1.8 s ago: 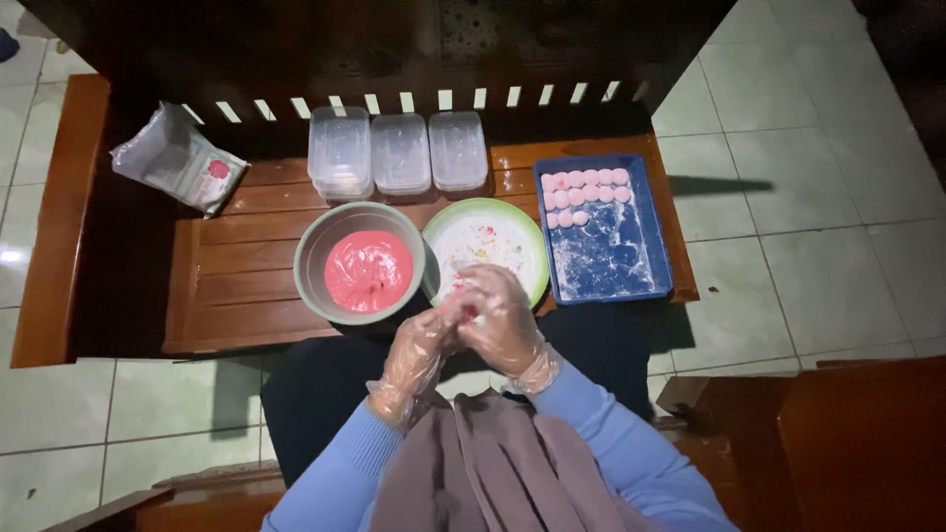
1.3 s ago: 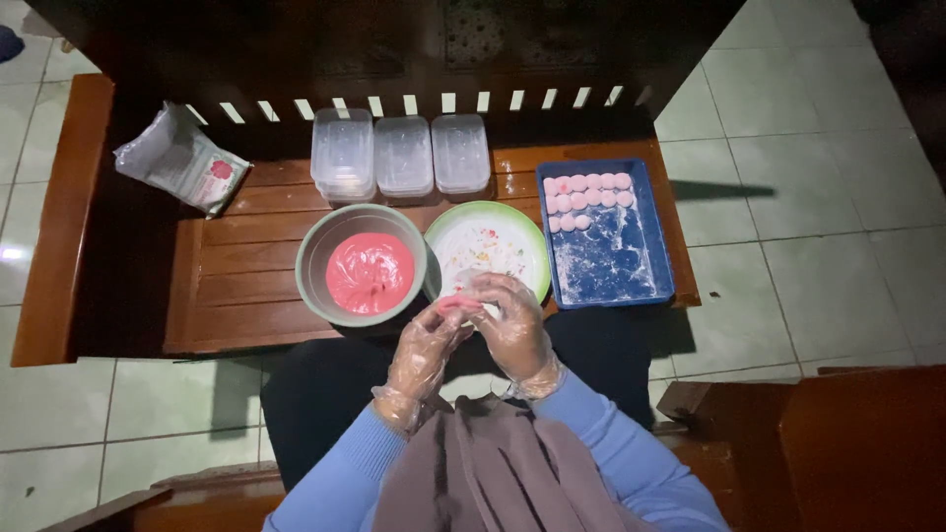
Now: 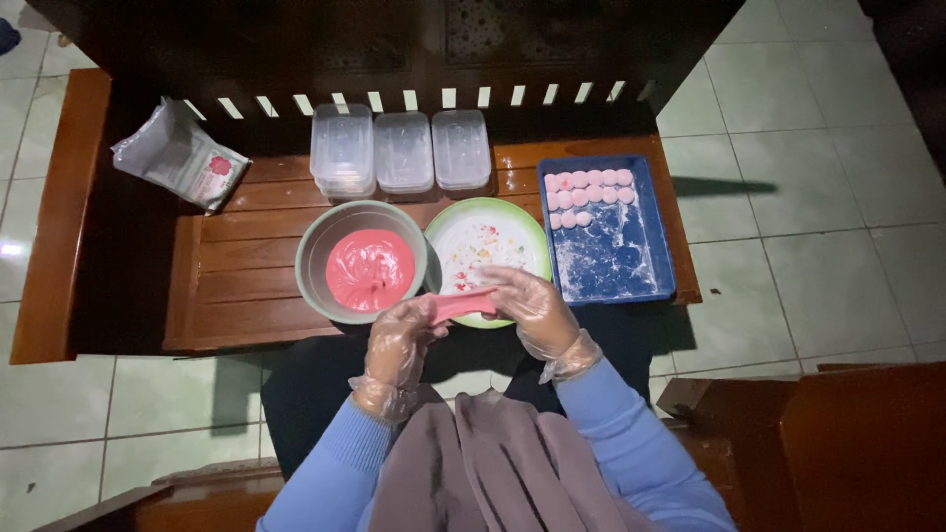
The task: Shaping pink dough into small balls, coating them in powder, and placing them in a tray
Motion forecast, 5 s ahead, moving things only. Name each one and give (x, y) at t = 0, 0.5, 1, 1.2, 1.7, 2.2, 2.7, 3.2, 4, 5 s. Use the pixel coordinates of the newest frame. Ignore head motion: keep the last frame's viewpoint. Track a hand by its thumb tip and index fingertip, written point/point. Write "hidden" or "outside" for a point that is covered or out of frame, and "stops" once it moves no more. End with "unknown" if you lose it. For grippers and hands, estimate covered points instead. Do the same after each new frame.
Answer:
small pink dough ball: (463, 304) (450, 296) (469, 298) (463, 308) (460, 320) (450, 306) (476, 309) (468, 325) (469, 324) (477, 330)
left hand: (438, 302)/(438, 300) (452, 310)/(447, 297) (453, 317)/(440, 285) (456, 322)/(457, 289) (459, 322)/(449, 305) (453, 309)/(441, 296) (468, 320)/(465, 300) (458, 325)/(457, 316) (462, 327)/(459, 317) (477, 326)/(473, 315)
right hand: (490, 291)/(487, 269) (454, 317)/(453, 298) (461, 304)/(472, 291) (467, 314)/(474, 290) (470, 313)/(471, 294) (462, 315)/(463, 295) (461, 317)/(469, 296) (463, 331)/(461, 306) (456, 340)/(452, 310) (463, 346)/(457, 317)

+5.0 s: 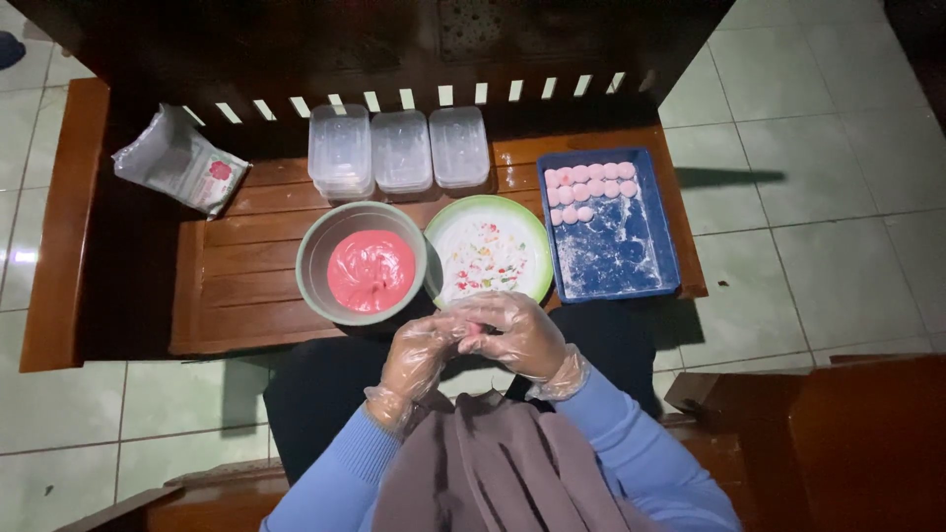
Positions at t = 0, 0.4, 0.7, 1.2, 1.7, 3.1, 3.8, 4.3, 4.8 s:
small pink dough ball: (473, 330) (468, 320) (473, 332) (479, 325) (484, 319) (433, 317) (436, 311) (432, 314) (428, 317)
left hand: (475, 326)/(471, 314) (469, 325)/(471, 315) (476, 320)/(474, 317) (482, 328)/(479, 324) (452, 314)/(461, 303) (359, 280)/(416, 243) (432, 306)/(450, 262) (342, 276)/(405, 239) (349, 293)/(420, 248)
right hand: (457, 347)/(451, 317) (466, 331)/(458, 295) (470, 349)/(454, 299) (454, 341)/(453, 306) (464, 322)/(472, 307) (430, 389)/(422, 279) (414, 373)/(421, 272) (418, 459)/(387, 355) (422, 399)/(424, 289)

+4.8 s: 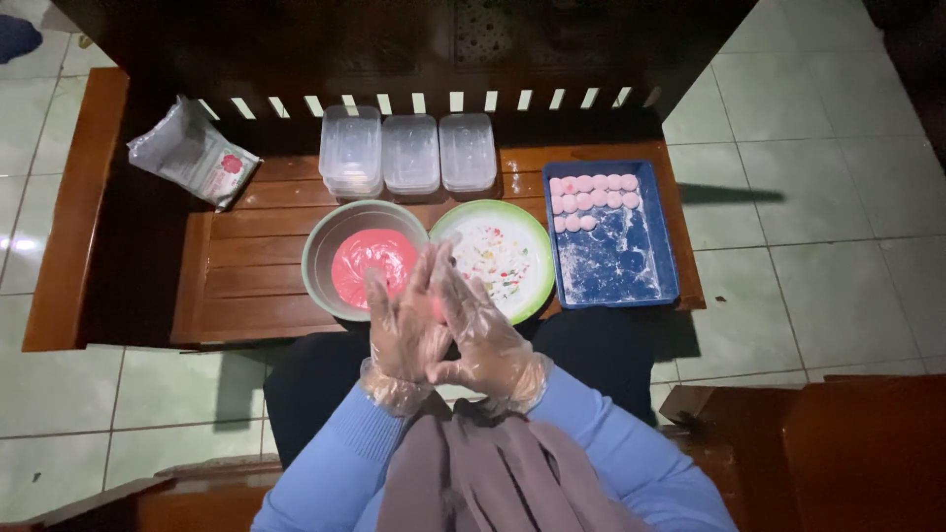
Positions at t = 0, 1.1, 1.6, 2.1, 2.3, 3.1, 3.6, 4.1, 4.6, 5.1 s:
small pink dough ball: (438, 309) (418, 319) (440, 319) (419, 325) (435, 313) (474, 284) (489, 273) (479, 293) (506, 302) (507, 282)
left hand: (363, 281)/(433, 242) (347, 275)/(400, 233) (408, 287)/(458, 268) (357, 274)/(411, 237) (402, 299)/(437, 258) (380, 300)/(401, 284) (300, 318)/(319, 291) (305, 322)/(318, 292) (312, 317)/(324, 288) (318, 308)/(334, 283)
right hand: (428, 390)/(435, 281) (422, 431)/(417, 321) (419, 383)/(415, 295) (423, 430)/(416, 334) (417, 422)/(396, 355) (488, 291)/(487, 279) (510, 266)/(511, 254) (485, 287)/(480, 281) (510, 312)/(501, 305) (510, 288)/(505, 290)

